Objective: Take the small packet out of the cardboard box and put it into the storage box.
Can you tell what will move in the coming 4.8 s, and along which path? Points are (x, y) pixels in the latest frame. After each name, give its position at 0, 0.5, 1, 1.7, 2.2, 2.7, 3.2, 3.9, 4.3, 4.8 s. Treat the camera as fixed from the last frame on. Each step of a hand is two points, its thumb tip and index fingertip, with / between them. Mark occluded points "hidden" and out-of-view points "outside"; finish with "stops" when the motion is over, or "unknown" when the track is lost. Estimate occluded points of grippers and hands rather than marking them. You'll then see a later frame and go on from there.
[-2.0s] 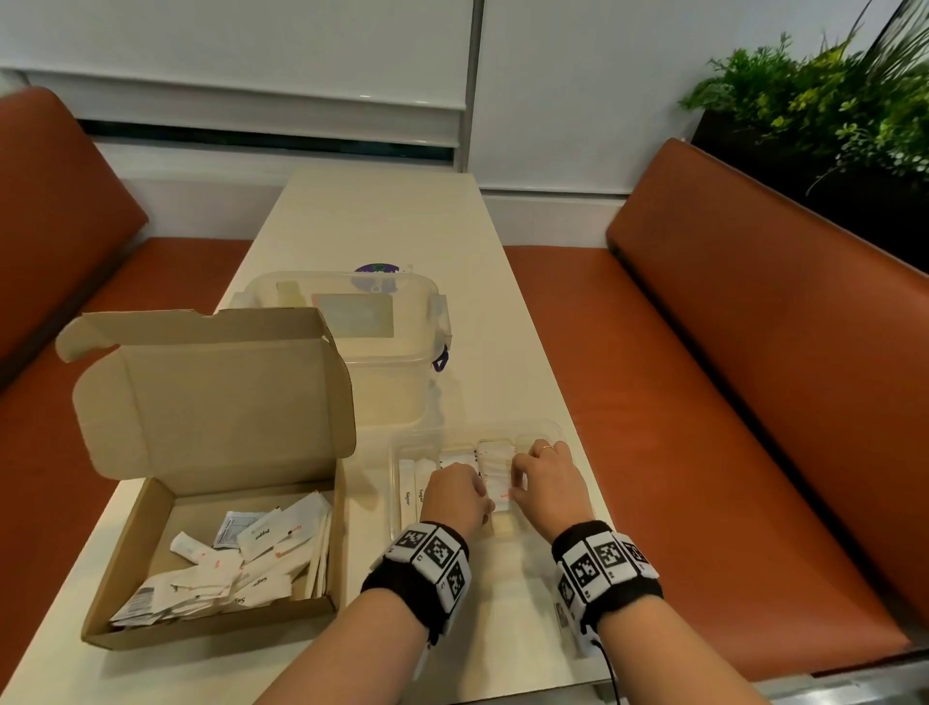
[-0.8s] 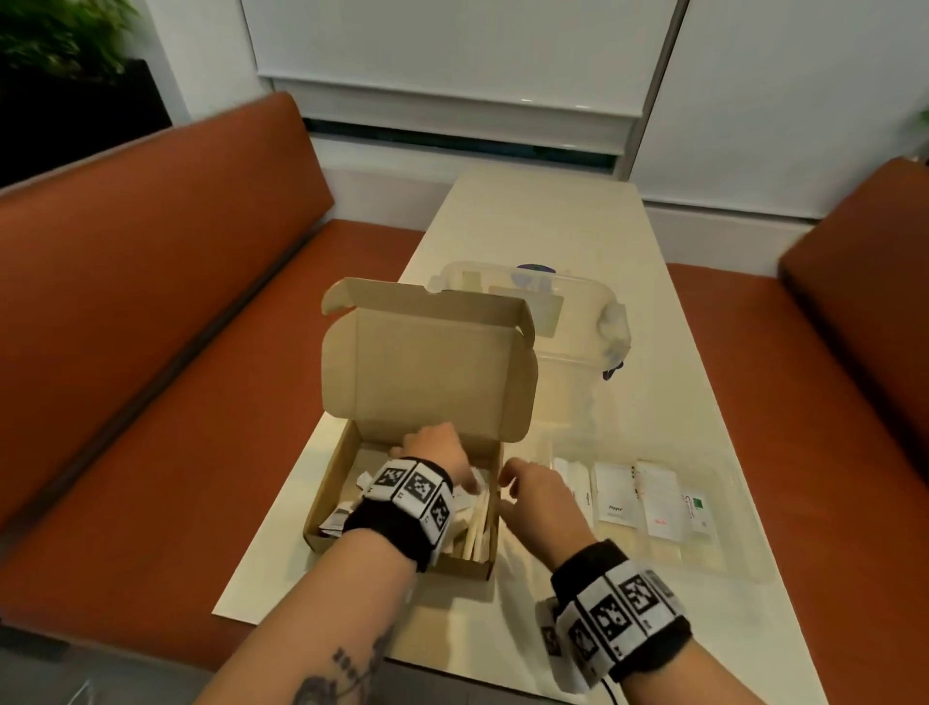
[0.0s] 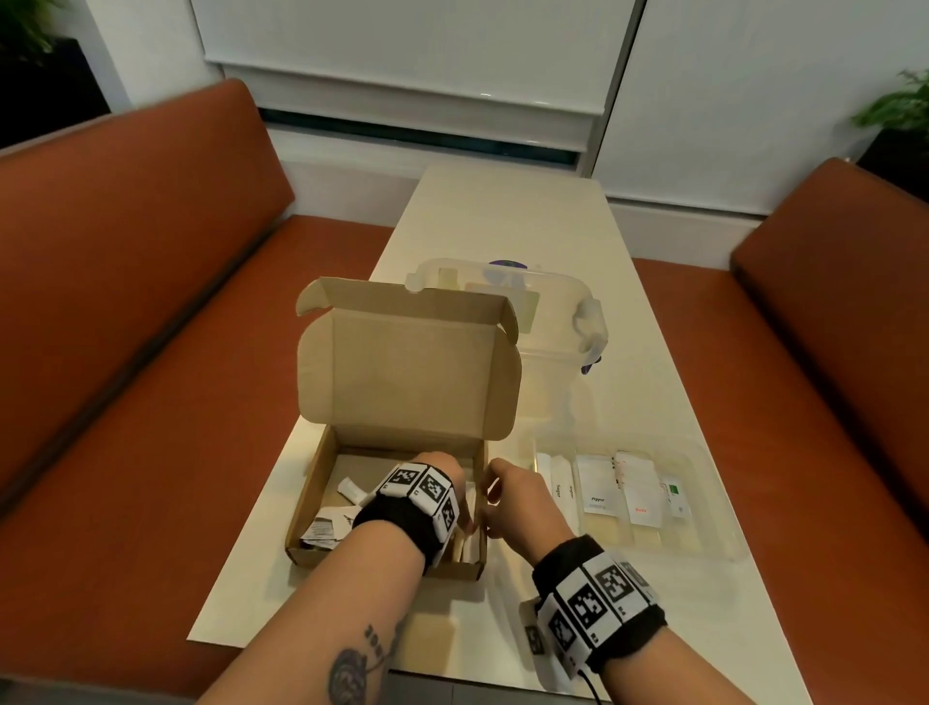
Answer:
bunch of white packets: hidden hidden (444, 430) (459, 399) (456, 403) (427, 401) (447, 402) (536, 433) (559, 453) (554, 441)
long white paper sachet: hidden hidden hidden hidden hidden hidden (462, 484) (467, 473) stops
left hand: (460, 548)/(440, 515) (457, 475)/(449, 477) (446, 435)/(420, 403) (457, 407)/(461, 394) (444, 401)/(455, 392) (423, 388)/(420, 382) (432, 391)/(444, 388) (547, 436)/(549, 421) (559, 445)/(561, 429) (547, 432)/(551, 420)
right hand: (483, 502)/(478, 489) (482, 498)/(479, 489) (477, 450)/(482, 454) (455, 429)/(461, 416) (464, 426)/(456, 407) (446, 443)/(443, 423) (468, 405)/(454, 398) (558, 452)/(537, 449) (630, 440)/(621, 430) (625, 453)/(615, 447)

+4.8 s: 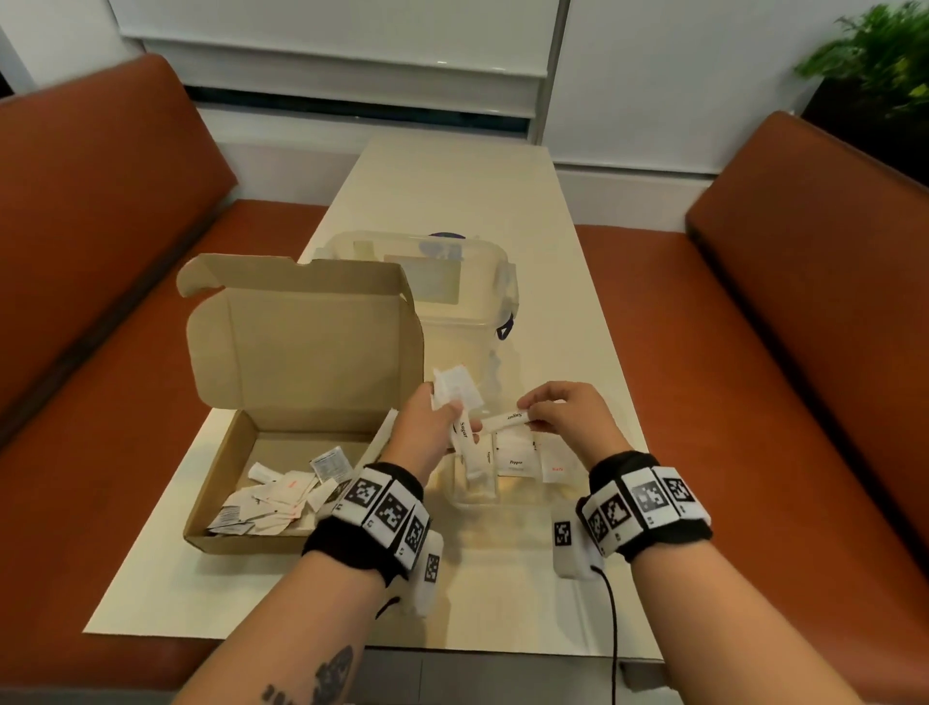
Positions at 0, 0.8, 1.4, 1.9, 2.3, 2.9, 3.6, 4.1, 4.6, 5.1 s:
bunch of white packets: (459, 407) (442, 395) (443, 393) (446, 395) (461, 414) (459, 395) (485, 391) (497, 401) stops
white stick packet: (504, 420) (477, 402) (473, 452) hidden hidden hidden hidden hidden hidden hidden
small white packet with red print: hidden hidden hidden hidden (463, 389) (505, 402) (530, 410) (546, 422) (547, 410) (546, 396)
left hand: (452, 398)/(457, 387) (438, 387)/(443, 370) (440, 382)/(445, 366) (442, 387)/(448, 371) (462, 408)/(470, 397) (481, 381)/(482, 388) (513, 411)/(512, 397) (528, 418)/(523, 408) (532, 407)/(529, 408) (529, 383)/(528, 394)
right hand: (534, 414)/(521, 409) (468, 422)/(472, 398) (483, 466)/(463, 456) (469, 477)/(461, 444) (485, 385)/(477, 386) (516, 395)/(513, 396) (543, 404)/(544, 397) (555, 419)/(562, 416) (553, 413)/(562, 405) (542, 413)/(544, 389)

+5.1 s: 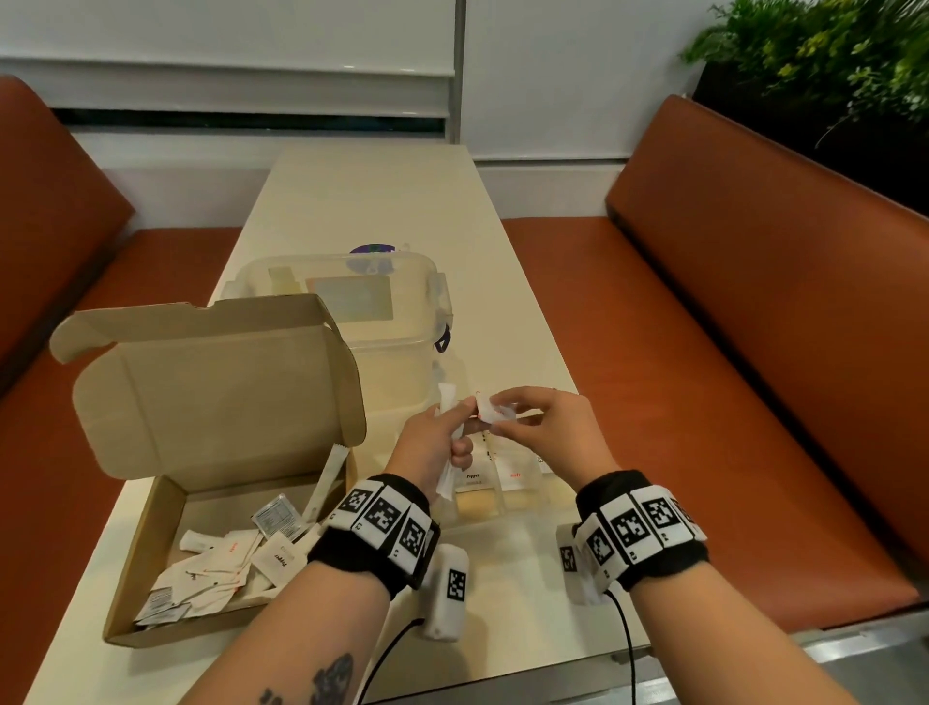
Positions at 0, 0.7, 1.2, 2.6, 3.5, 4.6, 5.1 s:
bunch of white packets: (447, 422) (440, 415) (450, 415) (433, 426) (422, 426) (402, 435) (399, 437)
small white packet with red print: (491, 408) (486, 412) (504, 428) (509, 467) (510, 474) hidden hidden
small white packet with black print: hidden hidden (485, 431) (471, 442) (465, 436) (461, 471) (459, 470)
left hand: (473, 396)/(474, 406) (469, 412)/(471, 403) (480, 427)/(476, 428) (456, 441)/(461, 432) (454, 433)/(448, 433) (419, 427)/(428, 443) (417, 428)/(426, 444)
right hand: (490, 424)/(489, 400) (489, 428)/(489, 407) (493, 436)/(494, 421) (531, 465)/(523, 466) (471, 419)/(466, 415) (477, 453)/(465, 459) (484, 460)/(477, 463)

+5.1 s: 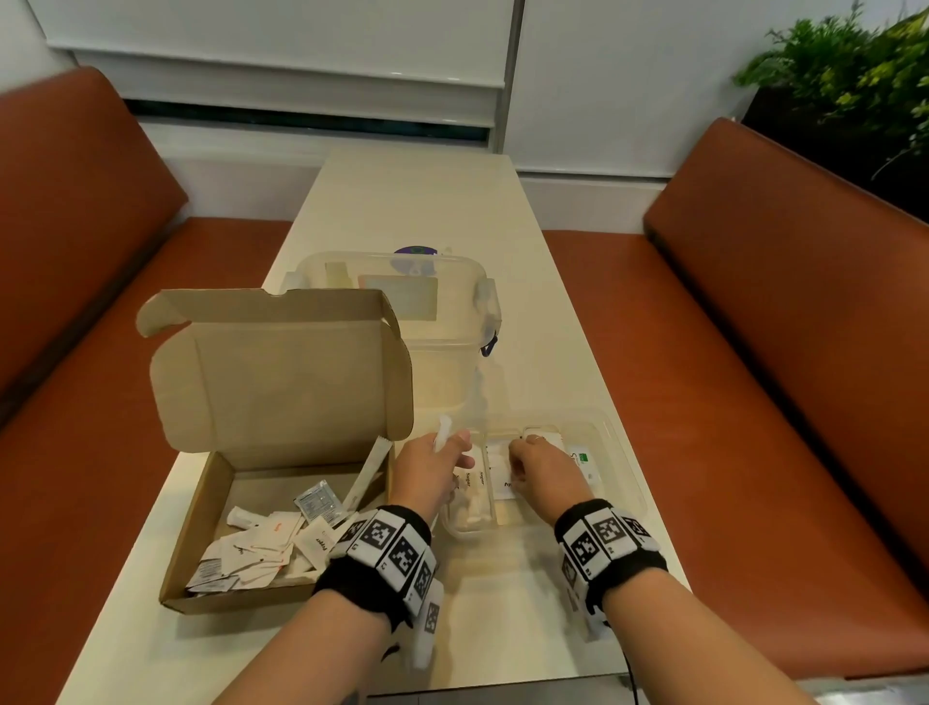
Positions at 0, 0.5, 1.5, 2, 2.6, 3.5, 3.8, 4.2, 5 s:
bunch of white packets: (443, 435) (450, 460) (440, 417) (441, 414) (466, 426) (432, 421) (432, 421) (433, 430) (435, 430)
white stick packet: hidden hidden (489, 430) (492, 408) (508, 415) (484, 457) (477, 465) (463, 484) (469, 482)
left hand: (461, 428)/(468, 444) (450, 421)/(472, 441) (457, 406)/(466, 414) (457, 398)/(463, 411) (502, 426)/(496, 427) (452, 406)/(460, 420) (451, 407)/(459, 423) (456, 438)/(459, 433) (454, 437)/(457, 430)
right hand: (521, 466)/(514, 468) (506, 456)/(512, 454) (504, 436)/(489, 432) (512, 388)/(513, 376) (519, 386)/(527, 384) (489, 467)/(476, 459) (481, 465)/(471, 460) (478, 460)/(467, 448) (487, 469)/(482, 453)

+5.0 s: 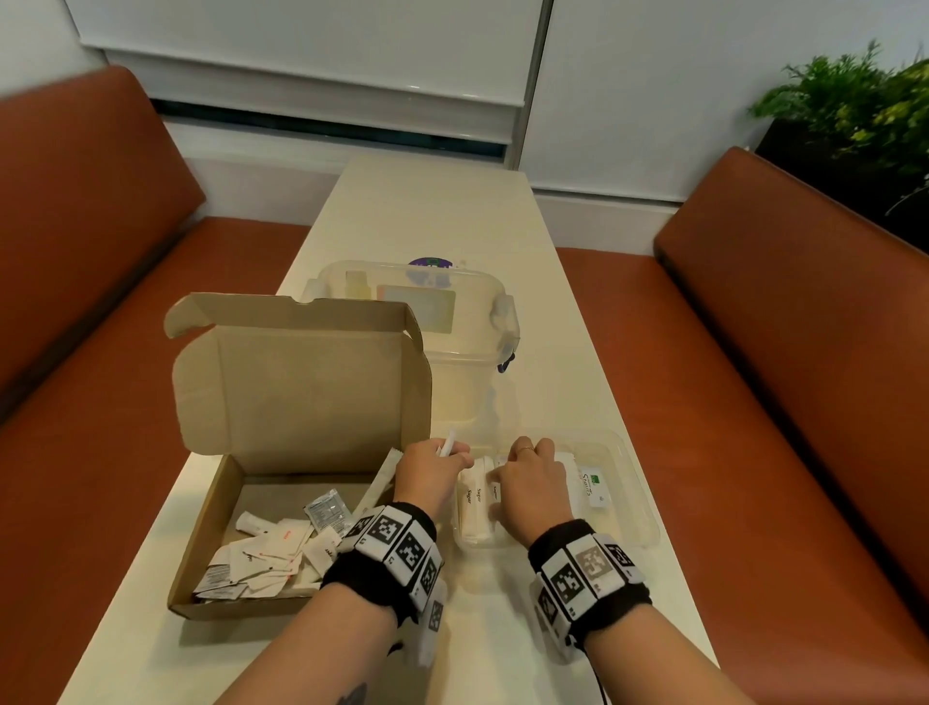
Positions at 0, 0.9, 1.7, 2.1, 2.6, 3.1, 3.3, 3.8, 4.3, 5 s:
bunch of white packets: (449, 445) (473, 436) hidden hidden hidden (482, 455) (497, 457) (545, 462) hidden hidden
white stick packet: hidden (489, 449) (498, 455) (481, 487) (478, 496) hidden hidden hidden hidden hidden
small white packet with red print: hidden hidden hidden hidden hidden hidden hidden (669, 461) (708, 454) (666, 498)
left hand: (467, 452)/(471, 446) (487, 426)/(488, 444) (493, 440)/(493, 453) (450, 416)/(474, 435) (445, 417)/(470, 430) (485, 405)/(514, 401) (504, 404)/(525, 396) (536, 428)/(564, 445) (581, 453)/(574, 452) (557, 484)/(563, 484)
right hand: (499, 487)/(494, 470) (498, 462)/(498, 460) (501, 457)/(510, 441) (496, 480)/(481, 479) (483, 483)/(480, 470) (477, 461)/(488, 450) (490, 472)/(498, 435) (555, 456)/(546, 453) (587, 435)/(567, 453) (574, 492)/(579, 498)

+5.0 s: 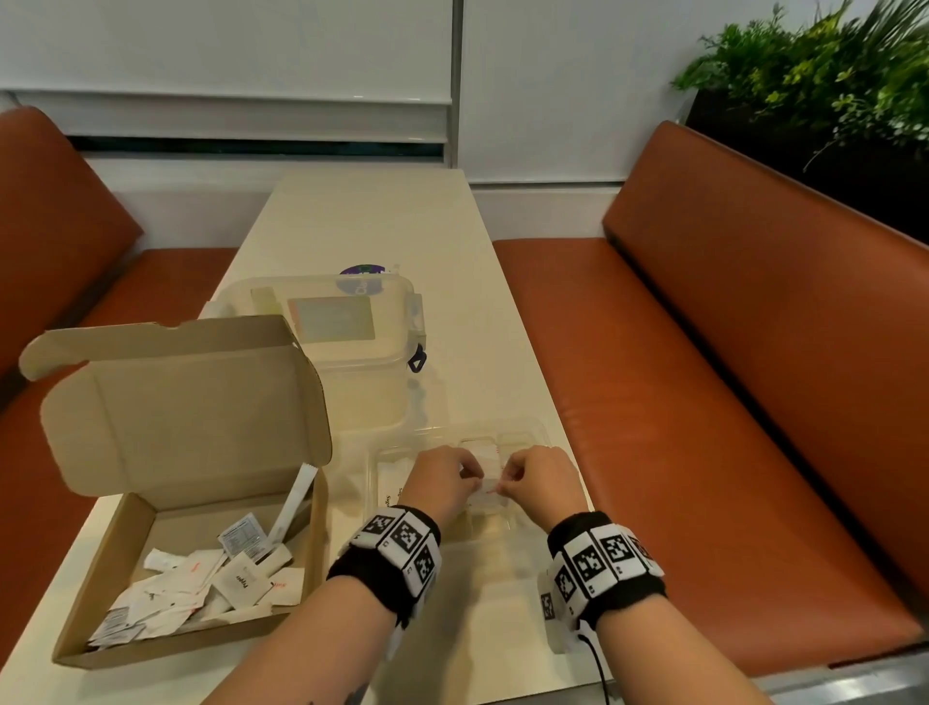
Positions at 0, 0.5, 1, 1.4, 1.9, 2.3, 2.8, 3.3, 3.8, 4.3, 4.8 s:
small white packet with red print: (489, 483) (485, 487) (480, 492) (476, 496) (476, 496) (476, 496) hidden hidden hidden hidden hidden
small white packet with red print: hidden hidden hidden hidden (445, 469) (470, 439) (485, 475) (491, 479) (491, 482) (478, 501) (478, 501)
left hand: (476, 478)/(483, 477) (479, 479)/(474, 482) (476, 481)/(476, 482) (476, 449)/(478, 447) (444, 417)/(453, 395) (476, 442)/(460, 417) (472, 470)/(476, 467) (486, 493)/(486, 478) (473, 483)/(479, 486) (455, 447)/(444, 447) (272, 579)/(251, 508)
right hand: (495, 483)/(500, 488) (499, 486)/(503, 477) (500, 490)/(503, 493) (496, 489)/(500, 487) (454, 455)/(455, 451) (479, 448)/(491, 437) (495, 474)/(499, 473) (504, 473)/(499, 482) (506, 483)/(504, 488) (493, 483)/(494, 487) (296, 559)/(294, 542)

